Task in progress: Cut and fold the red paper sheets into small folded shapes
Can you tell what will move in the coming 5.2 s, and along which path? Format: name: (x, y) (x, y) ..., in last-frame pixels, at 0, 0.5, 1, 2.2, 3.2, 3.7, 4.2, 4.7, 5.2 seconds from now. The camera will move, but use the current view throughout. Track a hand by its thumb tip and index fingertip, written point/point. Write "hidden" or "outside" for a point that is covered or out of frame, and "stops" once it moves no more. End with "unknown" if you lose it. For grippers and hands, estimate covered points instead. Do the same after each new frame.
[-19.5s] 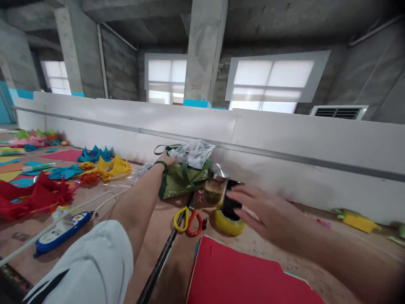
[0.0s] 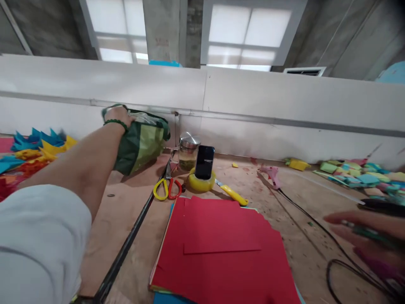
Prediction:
green tote bag: (140, 142) (141, 153) (138, 150) stops
slim green craft knife: hidden hidden (235, 162) (204, 177) (202, 176) (219, 181) (277, 255) (242, 244) (251, 269)
left hand: (141, 125)/(138, 121) (139, 139)/(133, 136) (202, 165)/(199, 162) (195, 166)/(193, 163) (194, 166)/(192, 164) (193, 163)/(190, 161) (261, 242)/(249, 229) (240, 274)/(239, 285) (239, 266)/(237, 275)

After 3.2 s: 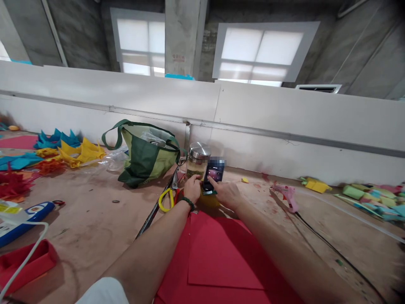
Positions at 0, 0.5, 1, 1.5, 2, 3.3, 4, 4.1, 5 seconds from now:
slim green craft knife: (210, 189) (229, 197) outside (261, 284) outside outside outside outside outside
folded red paper sheet: (225, 258) (225, 258) (225, 258) (225, 258) (225, 258) (225, 258) (225, 258) (225, 258) (236, 274)
left hand: (202, 177)/(200, 174) (201, 174)/(198, 171) (287, 287)/(271, 267) outside outside outside outside outside outside/(208, 295)
right hand: (217, 190)/(209, 176) (236, 195)/(229, 182) (278, 291)/(261, 277) outside/(261, 285) outside outside outside outside unknown

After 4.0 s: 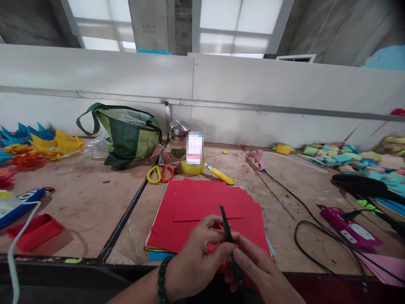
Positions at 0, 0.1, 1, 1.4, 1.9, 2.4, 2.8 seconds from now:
slim green craft knife: (229, 239) (240, 240) (258, 223) (264, 218) (244, 200) (256, 195) (280, 218)
folded red paper sheet: (208, 203) (208, 203) (215, 215) (218, 237) (219, 235) (227, 231) (226, 234)
left hand: (242, 251)/(245, 254) (245, 278)/(239, 241) (176, 235)/(192, 227) (198, 278)/(202, 244) (210, 271)/(218, 229) (222, 229)/(219, 194) (222, 204)/(224, 207)
right hand: (233, 248)/(221, 249) (245, 248)/(234, 248) unknown

